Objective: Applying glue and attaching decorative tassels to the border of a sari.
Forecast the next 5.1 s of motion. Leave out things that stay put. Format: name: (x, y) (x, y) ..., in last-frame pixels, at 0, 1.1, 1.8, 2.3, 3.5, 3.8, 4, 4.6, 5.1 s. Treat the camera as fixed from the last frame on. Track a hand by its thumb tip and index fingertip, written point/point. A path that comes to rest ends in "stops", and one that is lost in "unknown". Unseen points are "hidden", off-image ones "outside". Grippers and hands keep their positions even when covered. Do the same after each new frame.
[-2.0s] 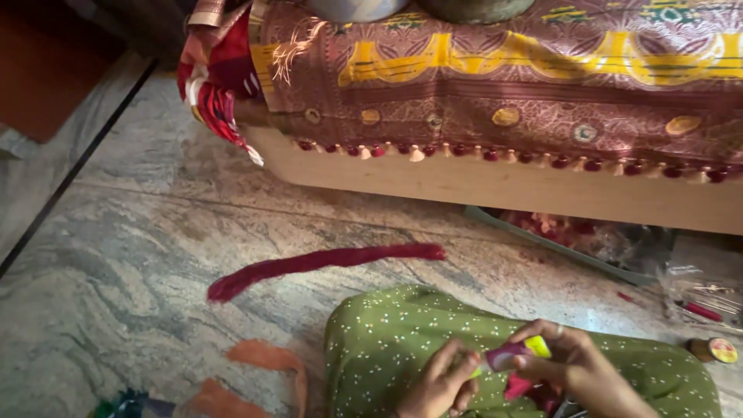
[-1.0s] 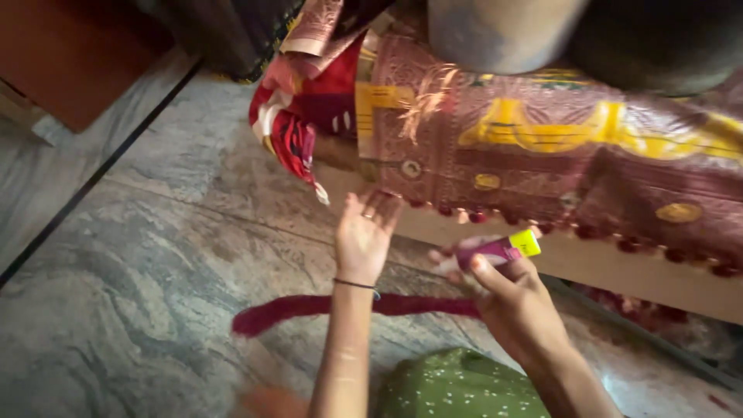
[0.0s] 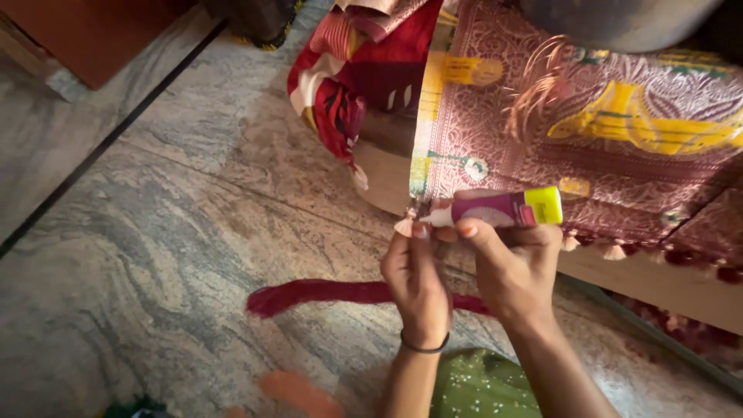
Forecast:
purple and white glue bottle with lime base: (499, 209) (509, 204) (510, 208) (533, 216) (537, 230) (554, 236) (552, 233) (598, 224) (555, 241)
maroon and yellow sari with tasselled border: (586, 134) (594, 139) (591, 138) (601, 142) (598, 143) (600, 145) (600, 147) (605, 147) (595, 158)
left hand: (422, 229)/(439, 215) (433, 233)/(441, 209) (437, 234)/(451, 218) (433, 236)/(450, 231) (431, 236)/(447, 221) (428, 235)/(442, 227) (421, 236)/(434, 224) (403, 227)/(441, 217) (475, 250)/(491, 240)
right hand: (466, 224)/(464, 199) (472, 210)/(469, 200) (473, 212)/(468, 203) (502, 217)/(493, 210) (500, 226)/(503, 212) (520, 226)/(525, 212) (519, 225)/(522, 210) (572, 216)/(570, 207) (517, 237)/(519, 223)

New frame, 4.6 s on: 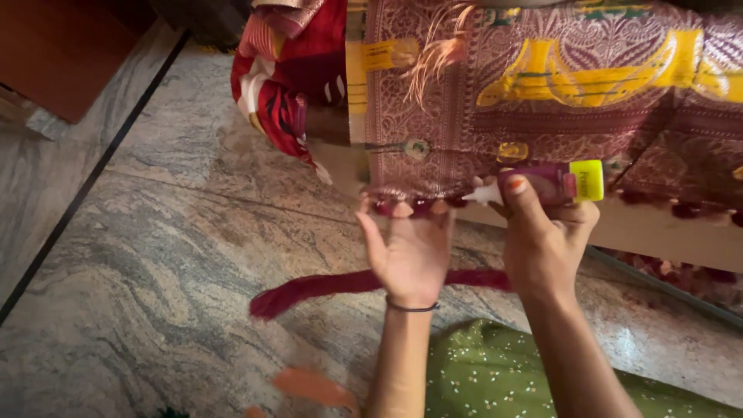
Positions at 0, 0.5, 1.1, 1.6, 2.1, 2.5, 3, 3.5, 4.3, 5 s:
purple and white glue bottle with lime base: (541, 185) (504, 209) (489, 213) (503, 213) (523, 211) (547, 212) (534, 218) (648, 233) (624, 287) (577, 296)
maroon and yellow sari with tasselled border: (546, 104) (545, 115) (545, 120) (545, 118) (551, 118) (552, 115) (549, 115) (552, 122) (579, 132) (573, 110)
left hand: (355, 222)/(389, 205) (433, 231)/(448, 218) (431, 231)/(448, 223) (425, 231)/(434, 218) (423, 231)/(432, 223) (423, 232)/(433, 233) (421, 231)/(431, 223) (469, 234)/(450, 204) (462, 239)/(457, 231) (437, 245)/(458, 243)
right hand: (516, 181)/(512, 172) (467, 212)/(468, 197) (457, 214)/(461, 205) (472, 213)/(472, 201) (488, 207)/(488, 200) (509, 205)/(514, 193) (497, 208)/(503, 201) (595, 226)/(617, 207) (630, 277)/(606, 265) (559, 294)/(562, 285)

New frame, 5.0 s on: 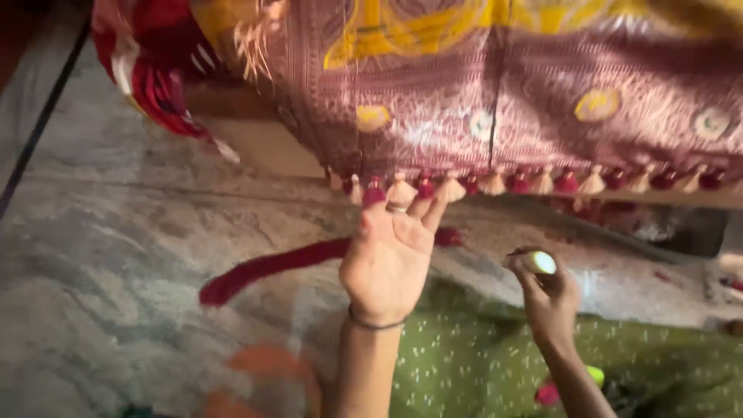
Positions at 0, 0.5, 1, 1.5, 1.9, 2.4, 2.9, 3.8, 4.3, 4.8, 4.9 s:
purple and white glue bottle with lime base: (535, 262) (561, 193) (520, 183) (527, 188) (563, 185) (568, 178) (530, 186) (578, 188) (630, 211) (561, 192) (560, 191)
maroon and yellow sari with tasselled border: (488, 75) (488, 88) (487, 84) (493, 82) (499, 79) (505, 81) (506, 81) (513, 86) (509, 95) (493, 94) (495, 91)
left hand: (371, 226)/(390, 222) (372, 227)/(402, 199) (365, 225)/(404, 183) (374, 226)/(422, 186) (372, 225)/(421, 190) (372, 224)/(421, 191) (373, 226)/(422, 199) (367, 227)/(422, 196) (408, 189)/(452, 172) (381, 215)/(439, 185) (384, 215)/(436, 175)
right hand: (518, 262)/(520, 254) (543, 210)/(525, 182) (492, 197)/(494, 169) (502, 199)/(501, 167) (543, 192)/(541, 174) (552, 185)/(536, 168) (497, 194)/(501, 176) (553, 190)/(551, 187) (583, 207)/(593, 184) (526, 205)/(525, 176) (523, 203)/(523, 178)

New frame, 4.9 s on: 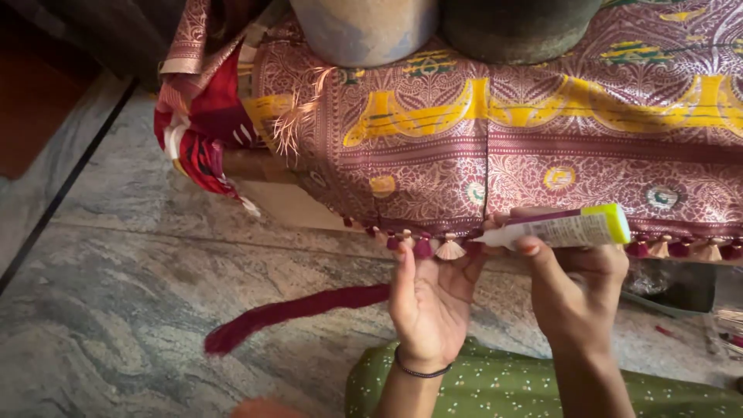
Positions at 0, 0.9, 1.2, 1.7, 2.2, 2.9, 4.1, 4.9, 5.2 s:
purple and white glue bottle with lime base: (558, 229) (579, 231) (573, 236) (603, 225) (566, 232) (580, 242) (635, 236) (655, 243) (650, 247)
maroon and yellow sari with tasselled border: (497, 139) (500, 140) (504, 140) (497, 145) (501, 144) (509, 146) (545, 144) (562, 144) (567, 145)
left hand: (395, 247)/(444, 212) (388, 243)/(427, 217) (395, 245)/(435, 206) (428, 233)/(473, 253) (428, 246)/(497, 218) (422, 248)/(495, 232) (461, 234)/(530, 230) (471, 241)/(528, 226) (476, 241)/(527, 224)
right hand: (525, 240)/(524, 217) (544, 239)/(549, 225) (532, 243)/(538, 228) (576, 229)/(563, 221) (532, 241)/(527, 220) (540, 244)/(536, 230) (595, 238)/(588, 228) (613, 242)/(606, 234) (604, 242)/(602, 235)

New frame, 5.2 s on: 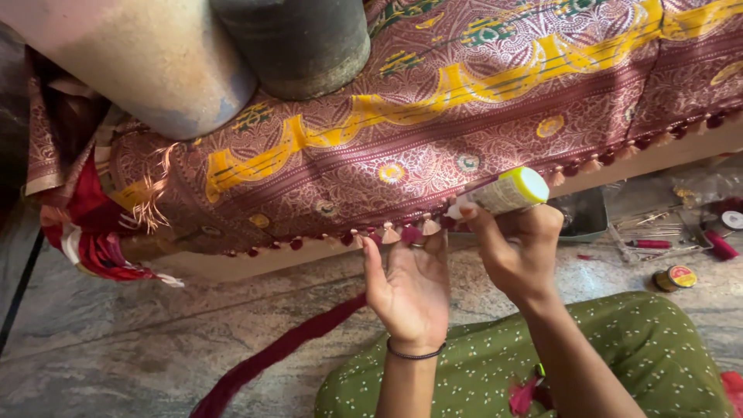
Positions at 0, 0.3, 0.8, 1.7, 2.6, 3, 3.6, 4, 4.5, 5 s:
purple and white glue bottle with lime base: (502, 195) (520, 190) (519, 197) (516, 196) (544, 192) (530, 192) (547, 181) (538, 205) (546, 192) (578, 189)
maroon and yellow sari with tasselled border: (404, 132) (404, 133) (405, 133) (404, 133) (380, 139) (375, 142) (381, 160) (380, 157) (383, 153) (387, 154)
left hand: (360, 244)/(401, 211) (370, 243)/(422, 216) (368, 241)/(402, 223) (375, 244)/(401, 221) (404, 245)/(408, 219) (408, 244)/(427, 222) (393, 230)/(410, 209) (392, 226)/(437, 211) (384, 235)/(436, 206) (379, 239)/(406, 217)
right hand: (466, 204)/(466, 198) (489, 198)/(484, 190) (488, 201)/(485, 191) (480, 202)/(478, 196) (511, 202)/(505, 184) (492, 201)/(494, 189) (508, 190)/(508, 186) (497, 199)/(491, 195) (507, 197)/(508, 196) (535, 191)/(533, 186)

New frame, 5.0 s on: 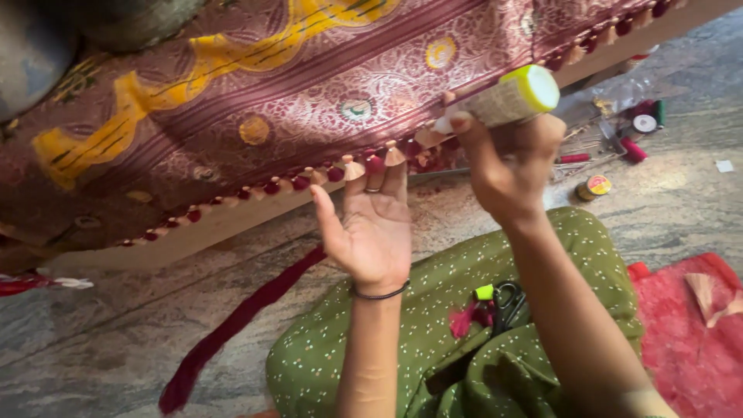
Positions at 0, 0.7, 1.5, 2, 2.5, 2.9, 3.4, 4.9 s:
purple and white glue bottle with lime base: (502, 102) (488, 100) (480, 114) (495, 102) (516, 90) (523, 91) (556, 79) outside
maroon and yellow sari with tasselled border: (296, 95) (302, 98) (315, 92) (315, 95) (316, 98) (317, 100) (319, 102) (353, 65)
left hand: (308, 193)/(330, 163) (330, 165)/(353, 150) (357, 171)/(372, 151) (359, 168)/(405, 135) (360, 170)/(404, 147) (359, 172)/(406, 147) (360, 174)/(406, 150) (555, 275)/(524, 238)
right hand: (459, 112)/(457, 108) (453, 117)/(450, 116) (449, 122)/(443, 118) (457, 115)/(455, 109) (476, 100)/(475, 97) (483, 103)/(485, 98) (517, 89)/(515, 83) outside

